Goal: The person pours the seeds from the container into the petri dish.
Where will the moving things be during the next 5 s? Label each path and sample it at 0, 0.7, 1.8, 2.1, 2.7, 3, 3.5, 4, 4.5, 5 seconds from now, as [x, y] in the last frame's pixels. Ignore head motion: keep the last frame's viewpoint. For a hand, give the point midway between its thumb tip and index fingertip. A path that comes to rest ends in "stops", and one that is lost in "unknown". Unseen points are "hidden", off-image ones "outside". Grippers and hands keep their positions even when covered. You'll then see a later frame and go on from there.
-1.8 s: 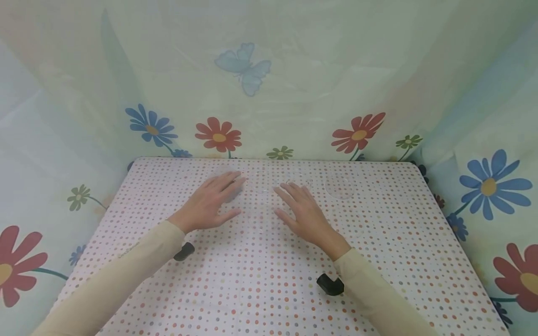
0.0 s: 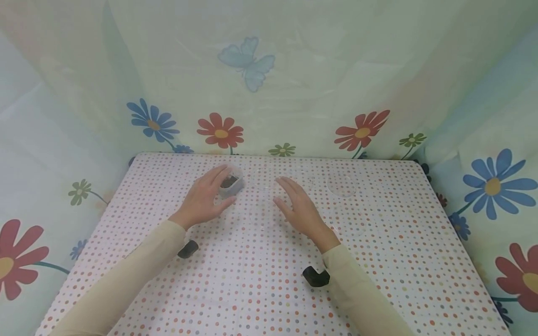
right hand: [287, 188] [289, 186] [285, 183] [286, 182] [288, 180] [288, 179] stops

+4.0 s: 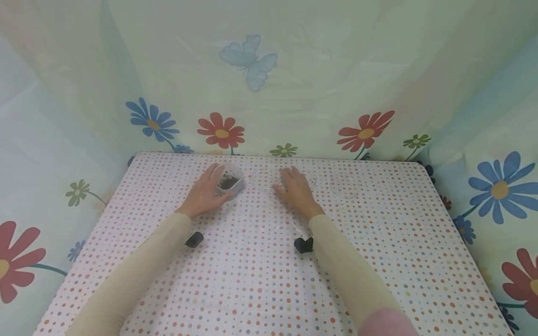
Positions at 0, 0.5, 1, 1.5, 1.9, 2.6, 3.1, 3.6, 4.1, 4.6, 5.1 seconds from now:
clear plastic seed container: [230, 180] [230, 180] [231, 180] [232, 180] [233, 180] [236, 178] [237, 176] [238, 174] stops

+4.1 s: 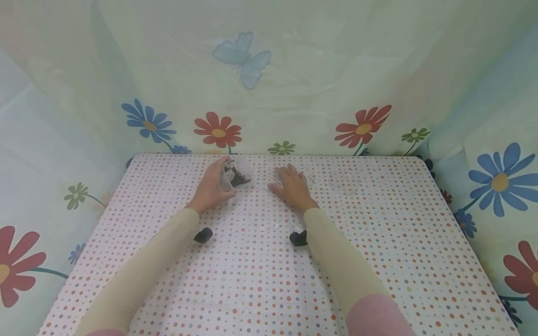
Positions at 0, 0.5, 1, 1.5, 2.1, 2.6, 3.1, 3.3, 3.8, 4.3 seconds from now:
clear plastic seed container: [236, 174] [236, 174] [237, 171] [238, 170] [240, 169] [242, 168] [244, 169] [244, 168] [246, 166] [248, 165]
left hand: [245, 174] [246, 175] [246, 172] [249, 169] [252, 168] [255, 167] [259, 169] [260, 169] [264, 167] [266, 168]

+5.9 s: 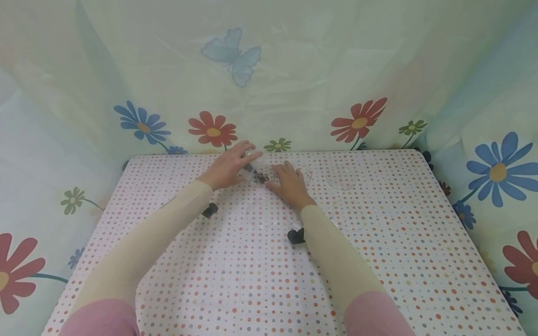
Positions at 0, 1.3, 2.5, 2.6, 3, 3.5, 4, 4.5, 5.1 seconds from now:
clear plastic seed container: hidden [248, 165] [251, 162] [252, 163] [255, 163] [258, 163] [259, 162] [261, 163] hidden

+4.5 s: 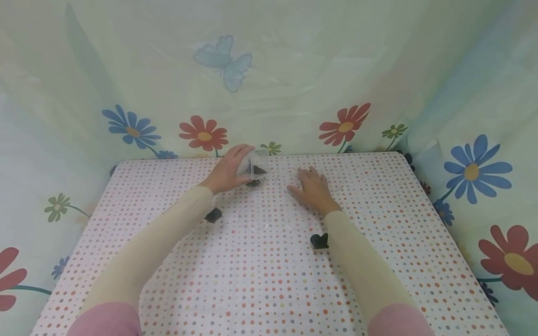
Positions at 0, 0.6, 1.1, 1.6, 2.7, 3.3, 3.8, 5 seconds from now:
clear plastic seed container: [253, 165] hidden hidden [259, 166] [265, 166] [268, 166] [270, 166] [274, 165]

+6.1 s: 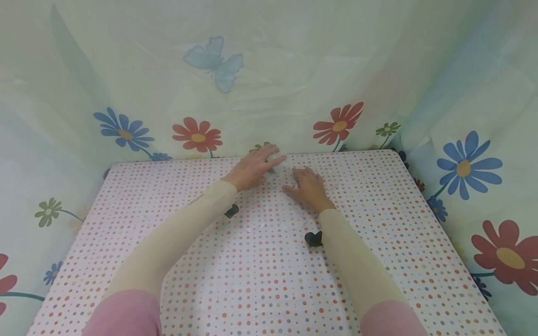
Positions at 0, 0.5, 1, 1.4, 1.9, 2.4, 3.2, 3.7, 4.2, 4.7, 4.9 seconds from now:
clear plastic seed container: [272, 165] [274, 166] [275, 166] [274, 166] [273, 166] [273, 167] [276, 168] [280, 169] [284, 169] [287, 168] [288, 168]
left hand: [287, 167] [289, 167] [290, 167] [288, 168] [287, 167] [288, 164] [293, 163] [297, 163] [301, 163] stops

